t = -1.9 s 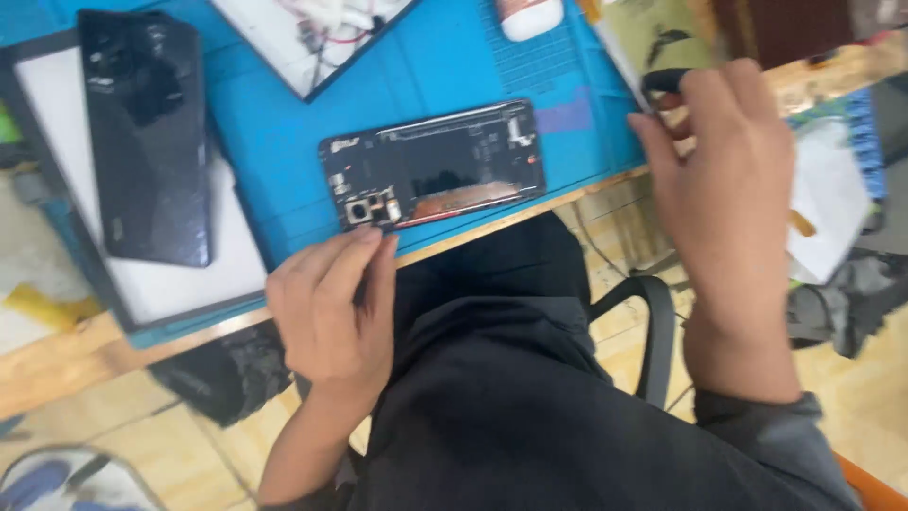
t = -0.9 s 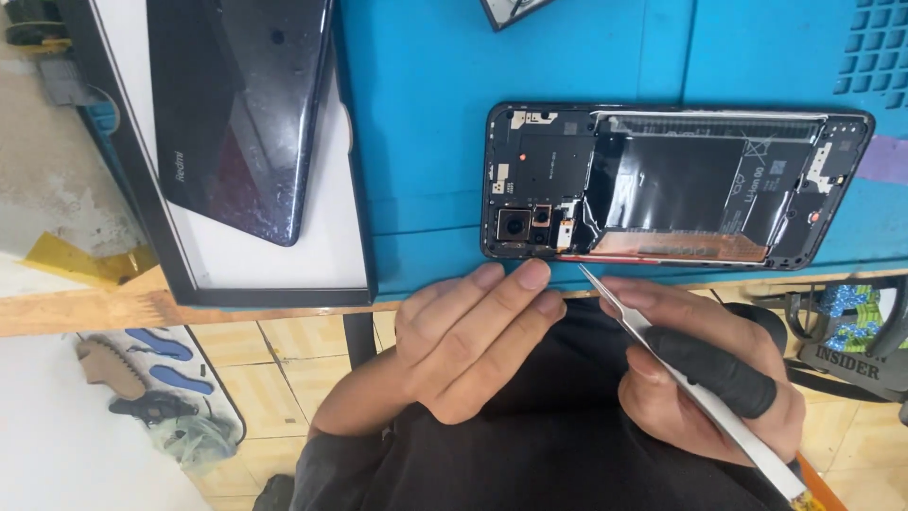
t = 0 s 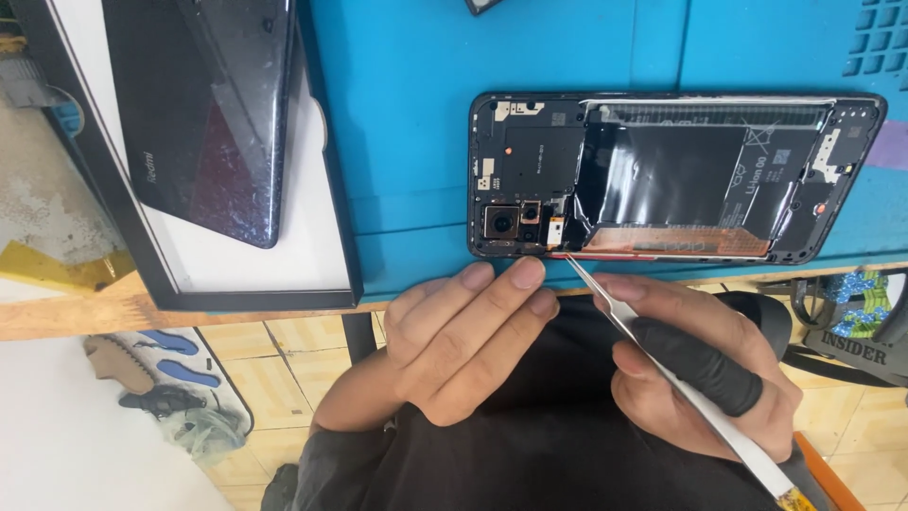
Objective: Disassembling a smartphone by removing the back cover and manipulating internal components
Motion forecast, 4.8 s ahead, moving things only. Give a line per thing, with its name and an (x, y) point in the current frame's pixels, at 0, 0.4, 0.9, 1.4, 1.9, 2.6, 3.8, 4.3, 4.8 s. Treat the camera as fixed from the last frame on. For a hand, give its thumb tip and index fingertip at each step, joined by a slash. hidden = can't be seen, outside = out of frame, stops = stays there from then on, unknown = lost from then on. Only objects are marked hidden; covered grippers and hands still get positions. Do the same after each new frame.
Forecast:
metal tweezers with amber tape: (695, 397) (688, 394) (712, 396) (745, 388) outside outside outside (798, 452) (659, 412)
tiny red phone part: (560, 254) (557, 257) hidden hidden hidden outside (622, 457) (576, 371) (593, 261)
left hand: (543, 298)/(545, 297) (538, 302)/(524, 315) (545, 246)/(556, 242) (548, 257)/(558, 252) outside outside (528, 494)/(609, 466) (555, 371)/(535, 366) (516, 341)/(478, 321)
right hand: (617, 345)/(632, 287) (609, 354)/(623, 283) (627, 352)/(624, 291) (662, 359)/(636, 301) outside/(706, 429) outside/(825, 485) (630, 446)/(639, 409) (631, 374)/(610, 340) (623, 301)/(614, 266)

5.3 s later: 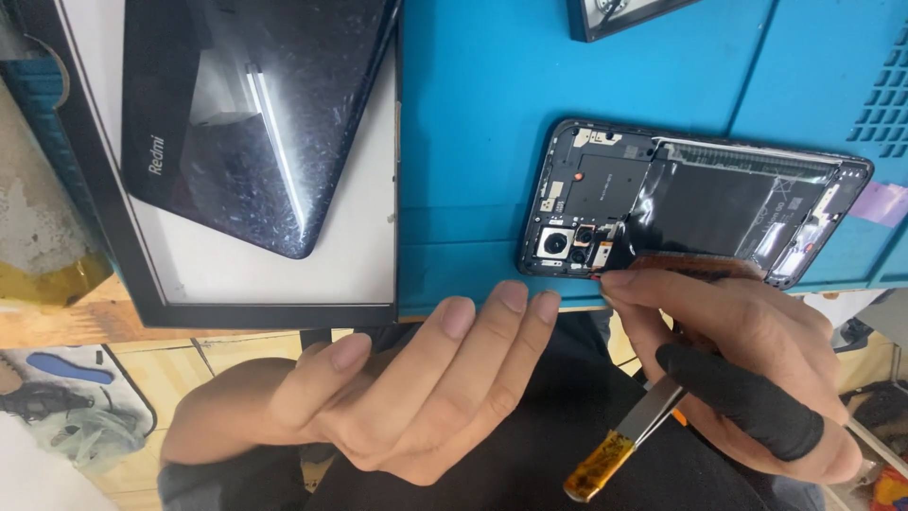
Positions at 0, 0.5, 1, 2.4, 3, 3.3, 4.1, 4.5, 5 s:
metal tweezers with amber tape: (654, 407) (648, 397) (643, 401) (701, 390) (633, 422) (629, 415) (649, 419) (681, 373) (674, 369)
tiny red phone part: (596, 277) hidden hidden hidden hidden hidden hidden (613, 283) (610, 281)
left hand: (526, 366)/(546, 289) (555, 335)/(586, 266) (584, 335)/(582, 262) (600, 333)/(587, 270) (609, 313)/(572, 264) (600, 307)/(558, 257) (585, 343)/(593, 280) (588, 339)/(604, 277) (605, 294)/(568, 263)
right hand: (623, 325)/(606, 277) (621, 320)/(605, 266) (638, 327)/(614, 269) (625, 321)/(653, 286) (624, 361)/(634, 358) (623, 368)/(646, 360) (654, 376)/(677, 383) (627, 336)/(639, 281) (611, 308)/(634, 279)

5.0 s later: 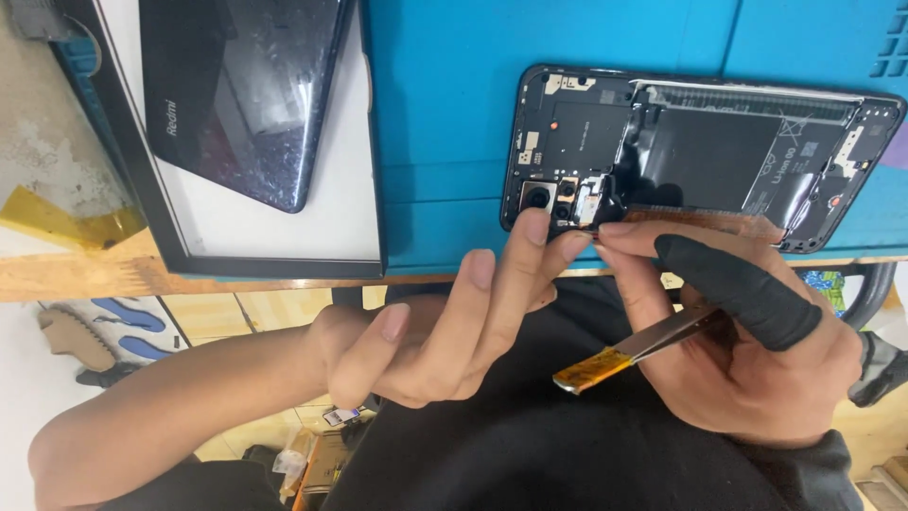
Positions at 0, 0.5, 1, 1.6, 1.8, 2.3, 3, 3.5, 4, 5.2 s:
metal tweezers with amber tape: (664, 334) (668, 346) (654, 378) (652, 383) (645, 383) (610, 381) (614, 378) (803, 483) outside outside
tiny red phone part: (593, 239) (592, 238) (602, 253) (607, 252) (608, 251) hidden hidden (634, 344) hidden outside
left hand: (592, 256)/(533, 211) (541, 321)/(513, 251) (544, 334)/(533, 260) (586, 290)/(536, 239) (571, 294)/(536, 251) (549, 303)/(534, 259) (536, 299)/(536, 247) (569, 437)/(548, 383) outside outside
right hand: (598, 270)/(620, 236) (613, 291)/(624, 255) (629, 323)/(630, 260) (629, 311)/(642, 258) (630, 308)/(635, 256) (601, 294)/(613, 252) (602, 271)/(609, 248) (742, 333)/outside (684, 476)/(672, 456) (615, 408)/outside

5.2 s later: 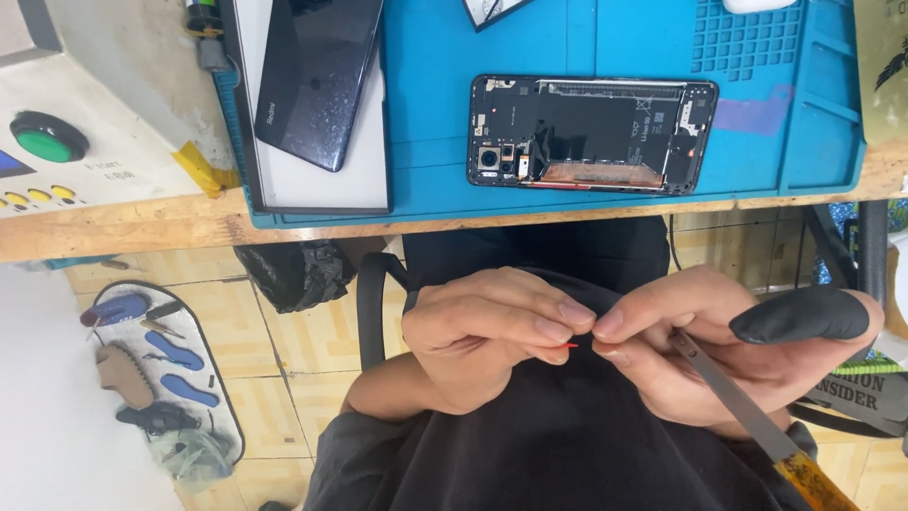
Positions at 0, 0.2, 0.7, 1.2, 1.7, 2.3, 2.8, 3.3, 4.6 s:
metal tweezers with amber tape: (749, 412) (766, 365) (719, 319) (661, 336) (656, 335) (654, 336) (670, 334) (637, 308) (589, 281)
tiny red phone part: (570, 346) (541, 289) (525, 249) (530, 264) (532, 272) (535, 270) (557, 252) (549, 211) (537, 176)
left hand: (567, 351)/(560, 337) (529, 292)/(534, 286) (513, 254)/(518, 242) (520, 269)/(523, 254) (517, 271)/(523, 255) (520, 268)/(525, 253) (502, 290)/(509, 256) unknown
right hand: (589, 321)/(864, 305) (646, 293)/(806, 253) (701, 330)/(650, 282) (558, 290)/(559, 260) (556, 285)/(555, 264) (551, 287)/(548, 265) (571, 258)/(568, 248) (578, 234)/(561, 209) (559, 219)/(562, 175)

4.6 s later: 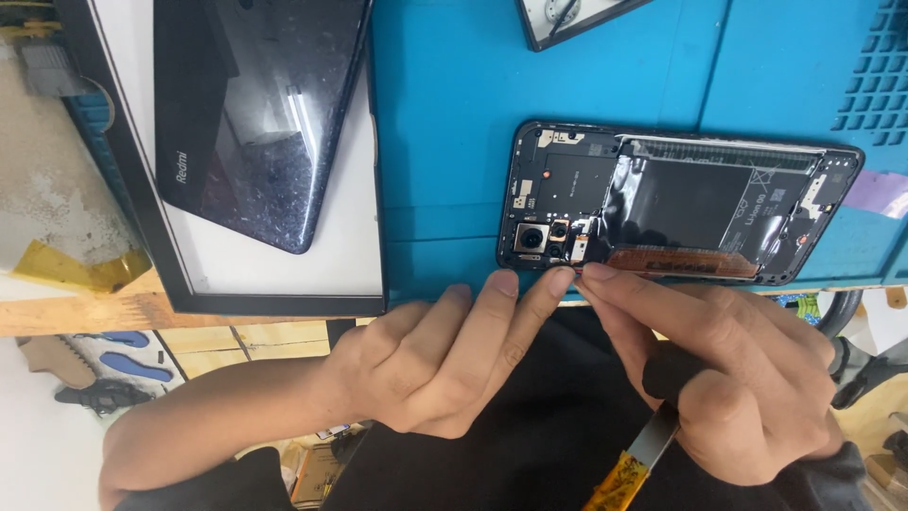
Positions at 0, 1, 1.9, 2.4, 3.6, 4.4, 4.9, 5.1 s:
opened smartphone with exposed battery: (677, 204) (677, 204) (677, 204) (677, 204) (677, 204) (658, 241) (653, 237) (704, 278)
metal tweezers with amber tape: (651, 440) (646, 404) (634, 386) (633, 385) outside outside stops
left hand: (536, 305)/(562, 277) (552, 298)/(567, 278) (560, 309)/(572, 283) (536, 310)/(560, 296) unknown
right hand: (596, 313)/(620, 290) (679, 343)/(657, 294) (637, 318)/(636, 279) (644, 327)/(639, 280) outside (671, 333)/(763, 239) (656, 295)/(721, 187) (669, 340)/(763, 233)

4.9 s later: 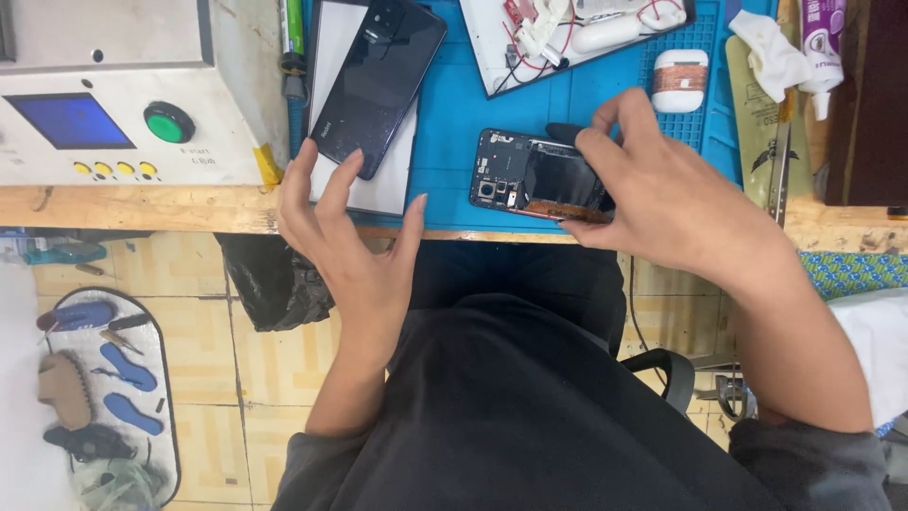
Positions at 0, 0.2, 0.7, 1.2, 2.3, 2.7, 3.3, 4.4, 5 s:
opened smartphone with exposed battery: (555, 177) (570, 181) (620, 198) (624, 202) (581, 174) (611, 188) (622, 184) (566, 94) (581, 142)
dark glossy Redmi back cover: (377, 85) (377, 85) (377, 85) (377, 85) (377, 85) (377, 85) (377, 85) (390, 83) (399, 83)
left hand: (417, 189)/(358, 160) (404, 206)/(355, 190) (548, 117)/outside (567, 76)/outside outside unknown
right hand: (568, 226)/(587, 160) (572, 242)/(603, 174) (571, 250)/(640, 216) (573, 244)/(639, 201) (528, 192)/(594, 166) (581, 201)/(645, 187) (803, 256)/(812, 239) (520, 241)/(584, 219) (548, 256)/(600, 242)

